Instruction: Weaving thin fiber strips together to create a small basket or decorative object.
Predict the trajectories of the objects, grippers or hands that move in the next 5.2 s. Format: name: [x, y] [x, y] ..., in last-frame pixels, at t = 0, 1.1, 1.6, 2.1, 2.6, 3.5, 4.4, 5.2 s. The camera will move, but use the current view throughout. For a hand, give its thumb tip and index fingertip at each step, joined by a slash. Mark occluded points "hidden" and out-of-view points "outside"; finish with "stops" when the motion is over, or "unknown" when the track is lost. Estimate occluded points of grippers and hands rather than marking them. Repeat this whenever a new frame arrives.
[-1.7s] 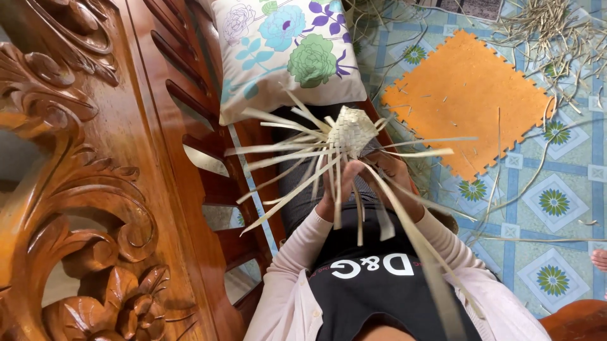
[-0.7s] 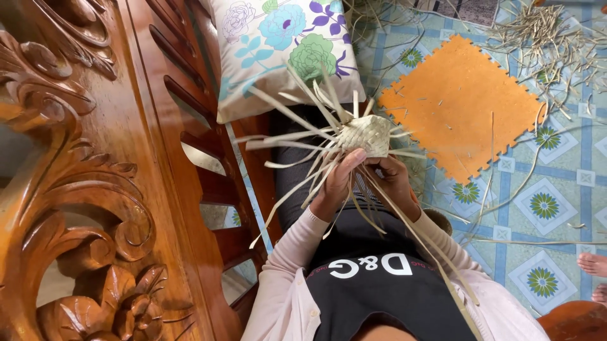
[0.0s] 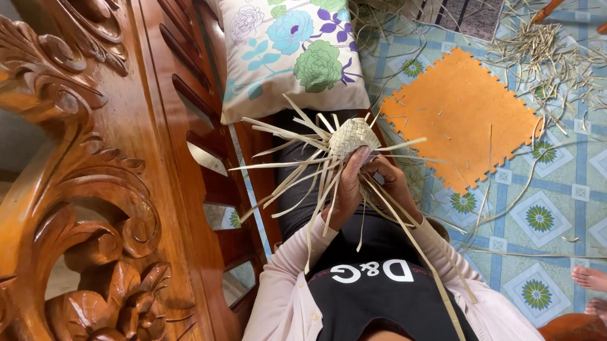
left hand: [355, 151]/[367, 144] [344, 153]/[350, 143] [365, 147]/[364, 132] [353, 150]/[359, 136] [348, 142]/[360, 132] [354, 164]/[361, 150] [356, 150]/[360, 133] [353, 150]/[358, 137]
right hand: [359, 181]/[362, 172] [371, 161]/[371, 156] [365, 165]/[367, 165] [360, 167]/[363, 167] [367, 165]/[370, 167] [368, 165]/[370, 168] [372, 164]/[373, 163] [372, 168]/[373, 169]

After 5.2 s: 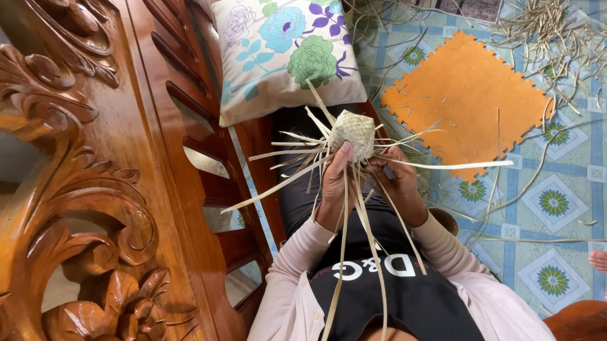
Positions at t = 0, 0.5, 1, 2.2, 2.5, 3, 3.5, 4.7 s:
left hand: [347, 146]/[353, 133] [337, 135]/[353, 124] [346, 145]/[357, 130] [362, 154]/[358, 145] [358, 154]/[362, 142] [353, 143]/[353, 131] [350, 144]/[356, 129] [339, 152]/[349, 141]
right hand: [367, 164]/[368, 165] [379, 159]/[374, 157] [371, 161]/[377, 159] [368, 165]/[373, 166] [368, 165]/[378, 168] [375, 166]/[375, 164] [377, 159]/[382, 156] [379, 154]/[384, 155]

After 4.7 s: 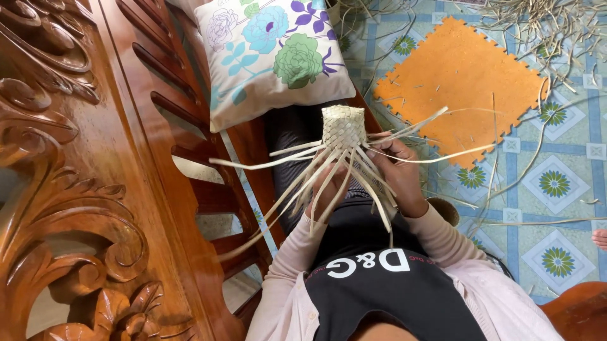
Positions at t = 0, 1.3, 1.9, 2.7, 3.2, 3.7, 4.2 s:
left hand: [329, 150]/[339, 139] [339, 137]/[351, 133] [350, 139]/[354, 135] [327, 139]/[346, 123] [348, 143]/[348, 133] [343, 140]/[350, 137] [358, 152]/[351, 141]
right hand: [367, 150]/[372, 151] [361, 153]/[365, 149] [361, 155]/[363, 156] stops

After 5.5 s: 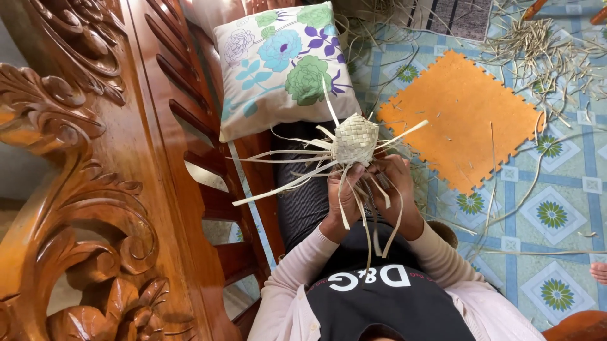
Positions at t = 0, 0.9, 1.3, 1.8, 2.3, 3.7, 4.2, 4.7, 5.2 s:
left hand: [364, 162]/[363, 161] [359, 156]/[367, 155] [360, 153]/[363, 156] [348, 153]/[360, 146] [359, 185]/[362, 172] [372, 168]/[370, 154] [366, 167]/[368, 155] [370, 167]/[366, 149] [366, 165]/[371, 168]
right hand: [363, 173]/[370, 171] [364, 170]/[371, 166] [360, 171]/[368, 170] [370, 171]/[367, 170] [371, 168]/[374, 161] [368, 170]/[375, 158] [368, 170]/[374, 164] [369, 170]/[372, 169] [368, 173]/[368, 174]

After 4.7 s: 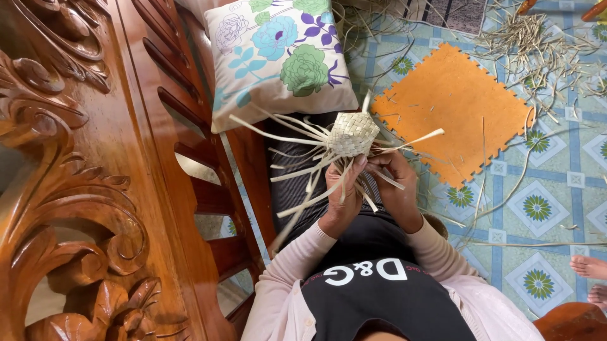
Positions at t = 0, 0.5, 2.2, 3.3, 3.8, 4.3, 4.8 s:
left hand: [367, 160]/[363, 142] [364, 158]/[369, 161] [359, 165]/[350, 147] [342, 151]/[360, 144] [345, 152]/[364, 147] [361, 164]/[346, 154] [355, 164]/[351, 158]
right hand: [366, 164]/[369, 162] [365, 166]/[366, 168] [367, 168]/[369, 167] [380, 162]/[379, 160] [369, 164]/[372, 163] [371, 165]/[374, 163] [367, 168]/[369, 170]

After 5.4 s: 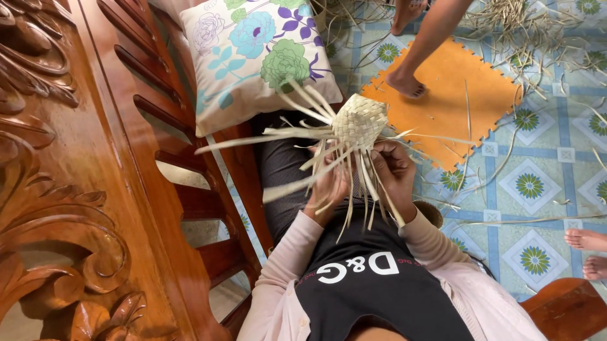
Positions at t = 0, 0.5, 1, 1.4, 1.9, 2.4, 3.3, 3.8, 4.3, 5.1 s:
small woven fiber basket with loose strips: [358, 122] [348, 124] [348, 122] [347, 129] [348, 130] [345, 127] [342, 130] [348, 135] [348, 136] [339, 138]
left hand: [314, 146]/[337, 141] [366, 164]/[347, 140] [343, 141]/[355, 135] [353, 153]/[359, 142] [353, 155]/[357, 141] [346, 149]/[338, 132] [348, 154]/[338, 136] [358, 152]/[350, 140] [351, 152]/[342, 143] [343, 155]/[341, 144]
right hand: [372, 149]/[373, 149] [372, 152]/[368, 146] [365, 152]/[367, 147] [358, 159]/[363, 159] [359, 158]/[359, 160] [365, 156]/[366, 154] [355, 157]/[362, 150] [351, 163]/[358, 161] [350, 167]/[357, 168] [357, 162]/[359, 160]

